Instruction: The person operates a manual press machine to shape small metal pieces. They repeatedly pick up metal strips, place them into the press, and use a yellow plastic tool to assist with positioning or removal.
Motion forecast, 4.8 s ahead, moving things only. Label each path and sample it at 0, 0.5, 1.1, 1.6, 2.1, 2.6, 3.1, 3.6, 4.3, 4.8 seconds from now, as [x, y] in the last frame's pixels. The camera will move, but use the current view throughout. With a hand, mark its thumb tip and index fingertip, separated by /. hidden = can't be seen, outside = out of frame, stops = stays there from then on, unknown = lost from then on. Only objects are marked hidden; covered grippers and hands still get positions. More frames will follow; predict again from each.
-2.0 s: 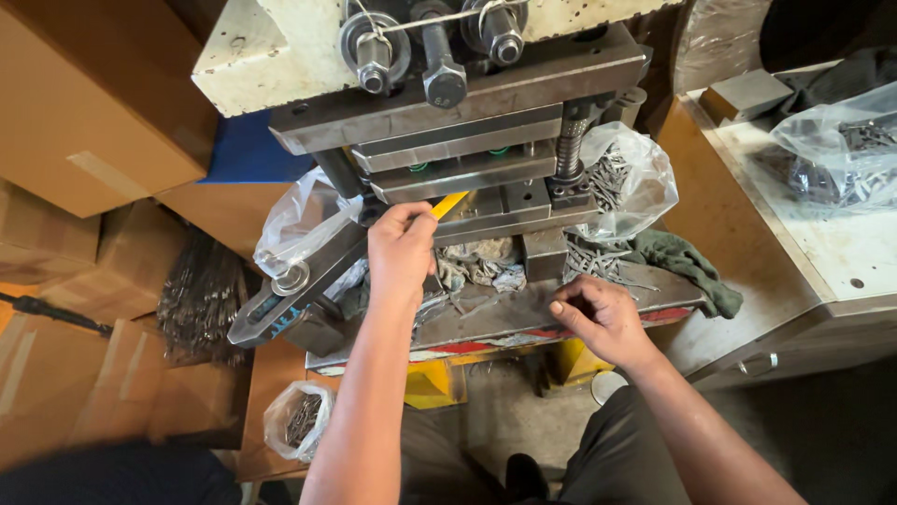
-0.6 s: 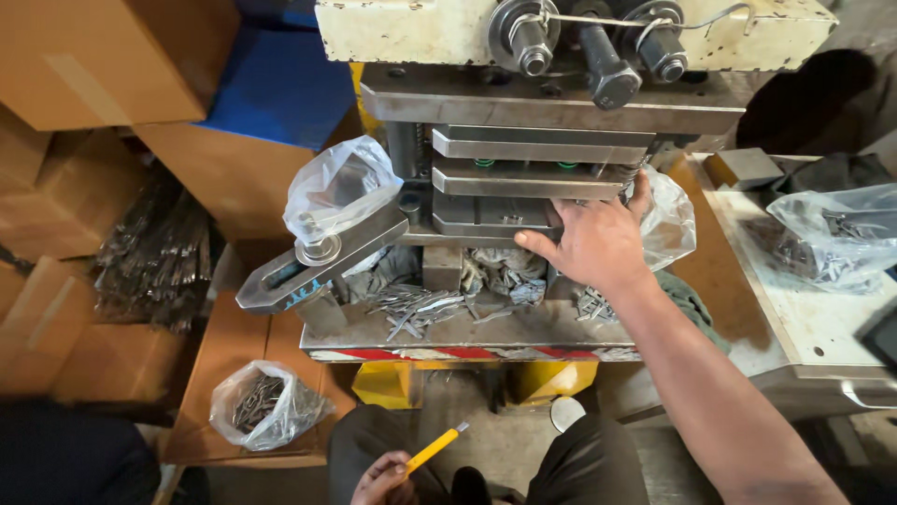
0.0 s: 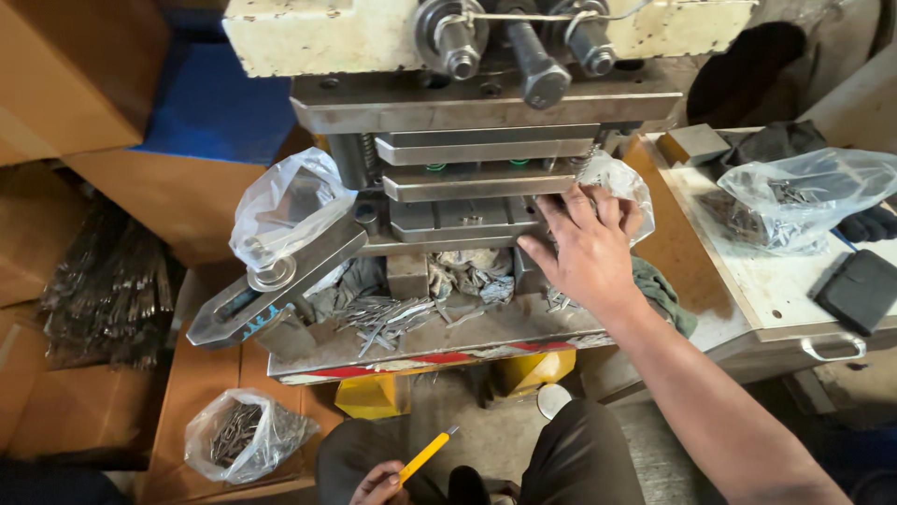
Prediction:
left hand: [404, 473]/[407, 454] [406, 455]/[411, 434] [412, 464]/[416, 447] [405, 475]/[410, 463] [407, 476]/[413, 464] [406, 476]/[412, 463] [409, 472]/[415, 461] [403, 470]/[408, 461] [396, 471]/[401, 462] [395, 475]/[400, 466]
right hand: [524, 243]/[544, 201] [637, 189]/[648, 174] [518, 241]/[513, 207] [541, 230]/[535, 225] [541, 222]/[541, 210] [536, 228]/[539, 216] [534, 226]/[536, 213] [490, 240]/[506, 187] [455, 199]/[494, 154] [457, 201]/[492, 154]

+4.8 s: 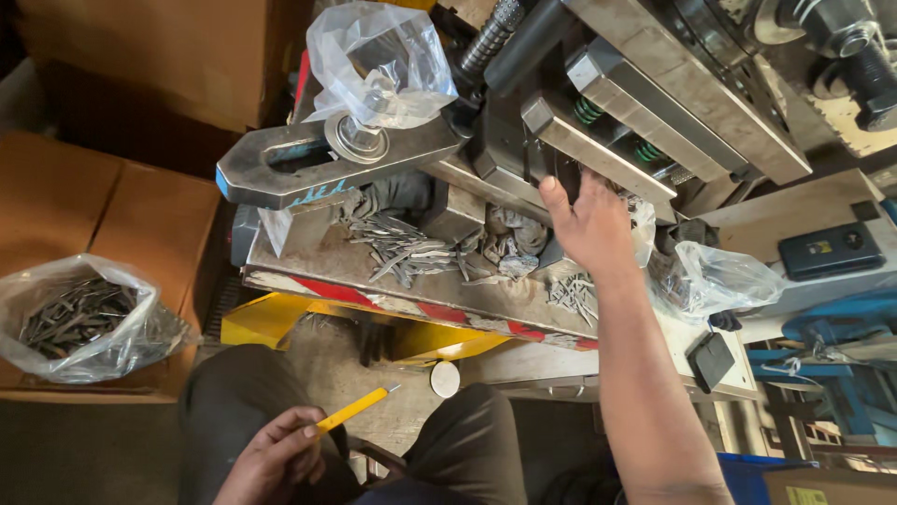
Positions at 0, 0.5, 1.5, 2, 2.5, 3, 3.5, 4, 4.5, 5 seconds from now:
yellow plastic tool with metal tip: [352, 410] [353, 404] [339, 401] [341, 400] [340, 399] [343, 395] [337, 385] [337, 389] stops
small flat metal strip: hidden hidden [584, 314] [586, 320] [580, 314] [558, 301] [583, 273] hidden hidden hidden
right hand: [547, 182]/[587, 154] [554, 192]/[600, 159] [592, 324]/[596, 315] [592, 330]/[597, 323] [583, 321]/[590, 319] [561, 313]/[565, 306] [590, 290]/[596, 278] [539, 188]/[576, 149] [545, 174]/[573, 149] [537, 187]/[583, 155]

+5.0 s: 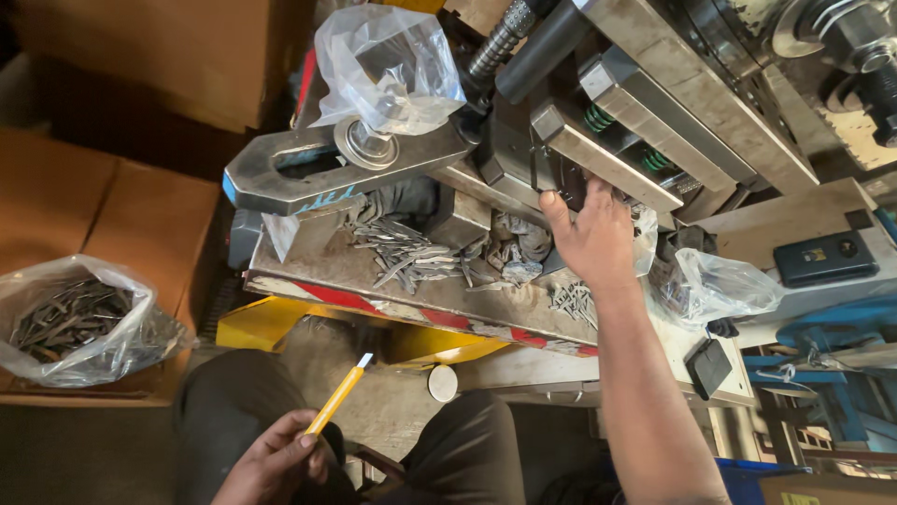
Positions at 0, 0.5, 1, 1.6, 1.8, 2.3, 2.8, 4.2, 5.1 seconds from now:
yellow plastic tool with metal tip: [336, 400] [331, 399] [334, 392] [335, 396] [335, 385] [523, 185] [520, 183] [505, 222] [546, 191]
left hand: [309, 439]/[323, 423] [303, 440]/[317, 421] [303, 434]/[320, 417] [307, 439]/[320, 418] [308, 427]/[318, 400] [492, 211]/[491, 196] [494, 198]/[494, 185] [467, 252]/[469, 241] [526, 202]/[521, 194]
right hand: [545, 198]/[590, 167] [531, 213]/[582, 154] [533, 212]/[599, 179] [546, 217]/[604, 169] [537, 236]/[590, 169] [534, 221]/[562, 150] [545, 226]/[564, 154] [535, 230]/[580, 166] [531, 226]/[569, 164]

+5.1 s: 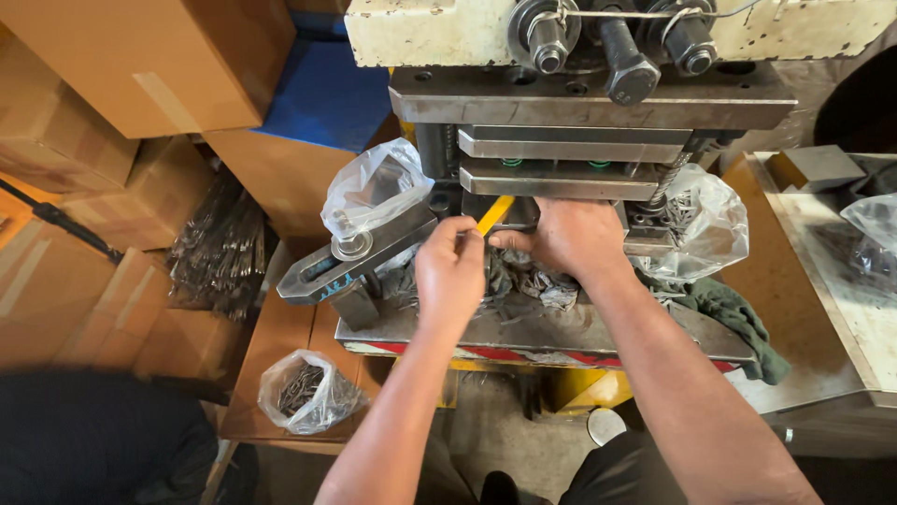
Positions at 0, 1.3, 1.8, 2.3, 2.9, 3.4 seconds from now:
yellow plastic tool with metal tip: [495, 215] [461, 266] [462, 439] [458, 430] [456, 437] [457, 439]
left hand: [476, 231]/[475, 226] [431, 308]/[438, 299] [435, 458]/[439, 453] stops
right hand: [493, 247]/[521, 181] [500, 239]/[514, 204] [520, 227]/[515, 221] [483, 232]/[489, 212] [483, 234]/[500, 163] [486, 231]/[504, 172]

